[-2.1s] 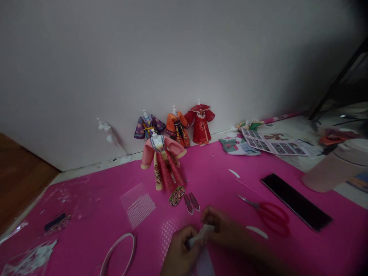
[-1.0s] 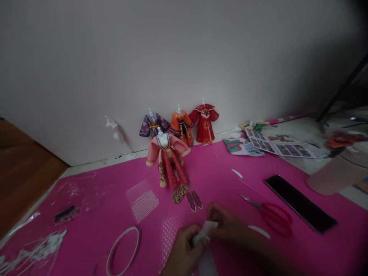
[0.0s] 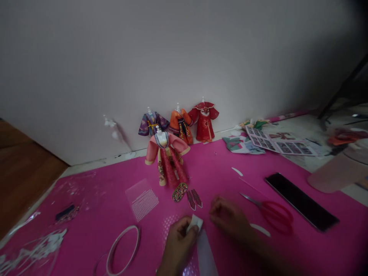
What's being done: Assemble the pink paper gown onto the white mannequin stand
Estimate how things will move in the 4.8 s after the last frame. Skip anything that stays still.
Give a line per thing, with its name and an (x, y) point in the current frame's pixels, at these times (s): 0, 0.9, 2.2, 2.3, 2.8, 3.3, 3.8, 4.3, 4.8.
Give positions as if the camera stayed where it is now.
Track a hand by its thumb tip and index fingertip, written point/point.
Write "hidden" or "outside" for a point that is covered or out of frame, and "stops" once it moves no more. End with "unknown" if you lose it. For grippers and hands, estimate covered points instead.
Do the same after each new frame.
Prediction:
left hand: (199, 225)/(196, 233) (206, 229)/(201, 241) (205, 231)/(201, 245) (205, 232)/(201, 246) (205, 233)/(201, 246) (204, 228)/(201, 241) (201, 228)/(201, 236) (201, 229)/(201, 237) (202, 230)/(202, 241)
right hand: (209, 216)/(212, 217) (206, 229)/(206, 228) (205, 233)/(207, 232) (206, 233)/(207, 232) (206, 233)/(207, 232) (208, 229)/(206, 228) (208, 228)/(205, 230) (207, 228)/(206, 232) (209, 229)/(208, 234)

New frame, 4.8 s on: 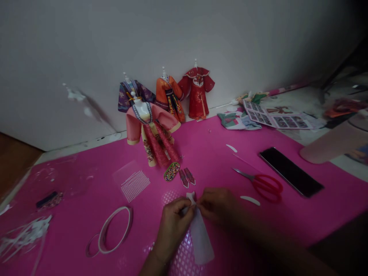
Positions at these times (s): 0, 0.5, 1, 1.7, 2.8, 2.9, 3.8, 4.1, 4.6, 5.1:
white paper strip: (190, 199) (190, 200) (191, 199) (197, 217) (194, 199) (193, 199) (181, 220) stops
left hand: (193, 207)/(194, 216) (193, 208)/(193, 219) (195, 208)/(195, 214) (194, 220)/(191, 221) (181, 200)/(182, 194) (182, 198)/(182, 196) (184, 210)/(187, 214) (97, 226)/(105, 227) unknown
right hand: (201, 205)/(200, 210) (201, 207)/(200, 211) (203, 207)/(201, 209) (203, 188)/(205, 192) (204, 184)/(203, 187) (204, 185)/(202, 189) (200, 198)/(201, 200) (200, 199)/(201, 200) (201, 197)/(200, 197) (200, 193)/(201, 196)

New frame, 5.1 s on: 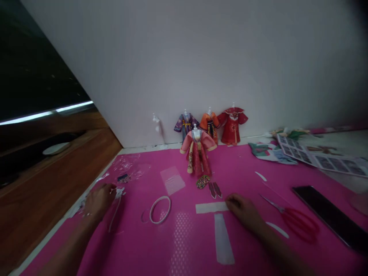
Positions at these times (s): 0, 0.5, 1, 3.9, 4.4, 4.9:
white paper strip: (212, 208) (212, 208) (219, 202) (218, 190) stops
left hand: (117, 188)/(116, 188) (193, 221)/(196, 223) (214, 212)/(217, 217) (215, 211)/(216, 218) (215, 206)/(215, 213) (215, 204)/(214, 210)
right hand: (228, 202)/(227, 205) (231, 200)/(229, 202) (231, 203)/(228, 203) (227, 212)/(224, 214) (225, 205)/(223, 207) (225, 206)/(224, 207)

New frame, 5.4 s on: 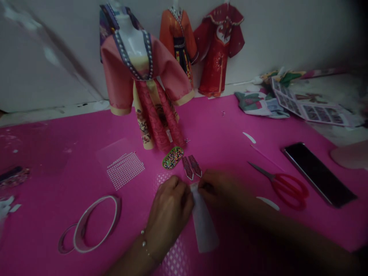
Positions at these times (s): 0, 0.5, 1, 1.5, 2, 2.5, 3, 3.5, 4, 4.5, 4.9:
white paper strip: (194, 188) (194, 189) (197, 189) (197, 191) (199, 197) (187, 216) stops
pink paper gown on mannequin: (148, 89) (148, 89) (148, 89) (148, 89) (148, 89) (148, 89) (148, 89) (148, 89) (148, 113) stops
left hand: (189, 193)/(189, 202) (188, 196)/(189, 200) (195, 205)/(196, 199) (192, 202)/(194, 200) (190, 201)/(191, 205) (174, 193)/(181, 191) (170, 159)/(168, 154) (157, 167)/(158, 166) (81, 26)/(89, 34) (111, 36)/(114, 43) (109, 37)/(115, 45)
right hand: (204, 190)/(202, 192) (204, 189)/(203, 189) (203, 188)/(202, 188) (204, 187)/(203, 190) (208, 193)/(205, 197) (206, 195)/(203, 201) (206, 193)/(203, 198) (205, 191)/(203, 195) (193, 183)/(184, 185) (139, 42)/(137, 34) (134, 48)/(135, 48)

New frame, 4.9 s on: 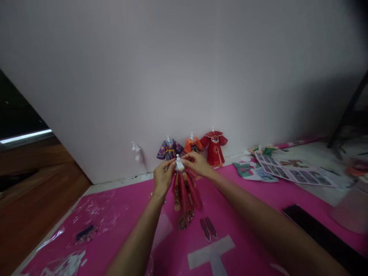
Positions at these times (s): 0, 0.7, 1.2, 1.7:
left hand: (175, 160)/(175, 160) (167, 174)/(168, 170) outside outside
right hand: (182, 161)/(181, 160) (211, 177)/(208, 175) (240, 254)/(230, 256) (222, 229)/(219, 232)

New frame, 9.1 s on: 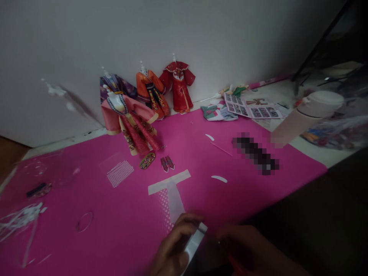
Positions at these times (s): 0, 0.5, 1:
white tape roll: (193, 247) (189, 248) (154, 219)
red-handled scissors: (231, 258) (223, 248) (216, 241)
left hand: (185, 257)/(195, 236) (182, 261)/(197, 240) (153, 227)/(155, 206)

